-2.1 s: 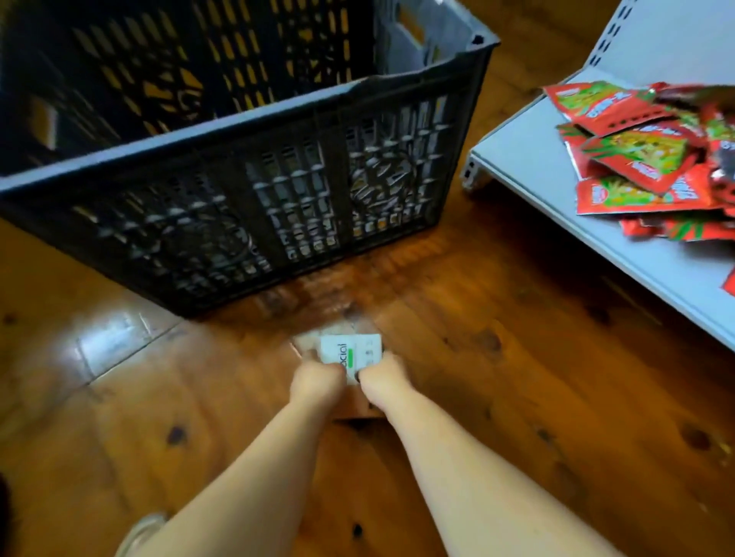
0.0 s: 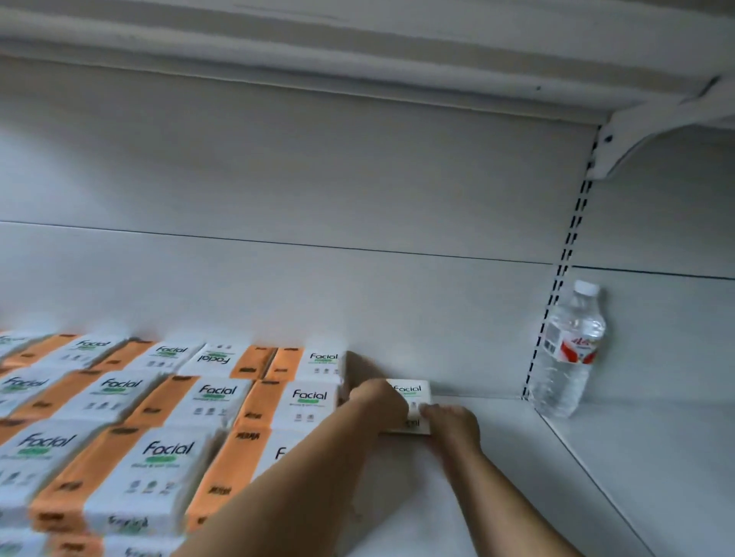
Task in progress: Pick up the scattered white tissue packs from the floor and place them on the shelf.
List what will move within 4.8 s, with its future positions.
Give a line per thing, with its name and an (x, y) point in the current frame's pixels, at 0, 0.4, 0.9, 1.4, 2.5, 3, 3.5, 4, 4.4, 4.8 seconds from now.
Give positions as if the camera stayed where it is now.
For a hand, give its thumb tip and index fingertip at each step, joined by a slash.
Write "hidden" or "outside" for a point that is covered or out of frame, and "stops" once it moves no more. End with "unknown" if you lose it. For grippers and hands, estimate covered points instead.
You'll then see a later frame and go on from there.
white and orange Facial tissue pack: (396, 405) (386, 389) (382, 389) (384, 394) stops
left hand: (389, 401)/(381, 384) (394, 397)/(371, 388) (400, 401)/(386, 392) (347, 371)/(334, 341) unknown
right hand: (419, 408)/(415, 414) (403, 408)/(409, 399) (401, 406)/(407, 391) (403, 399)/(410, 379) unknown

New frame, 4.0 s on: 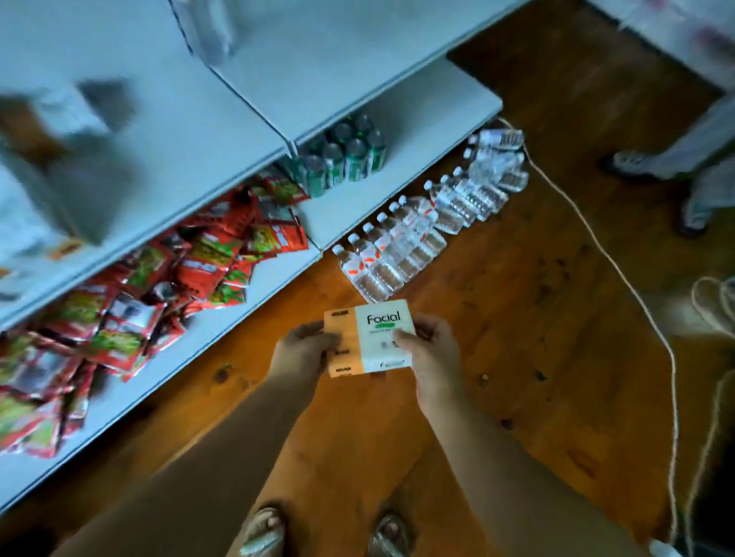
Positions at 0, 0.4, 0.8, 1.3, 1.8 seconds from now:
white and orange Facial tissue pack: (369, 338) (149, 213) outside (13, 89) (18, 92)
left hand: (339, 344)/(331, 328) (99, 251)/(78, 211) outside outside (44, 113)/(30, 125)
right hand: (389, 337)/(404, 323) (230, 220)/(251, 166) outside (69, 108)/(68, 91) (74, 103)/(68, 92)

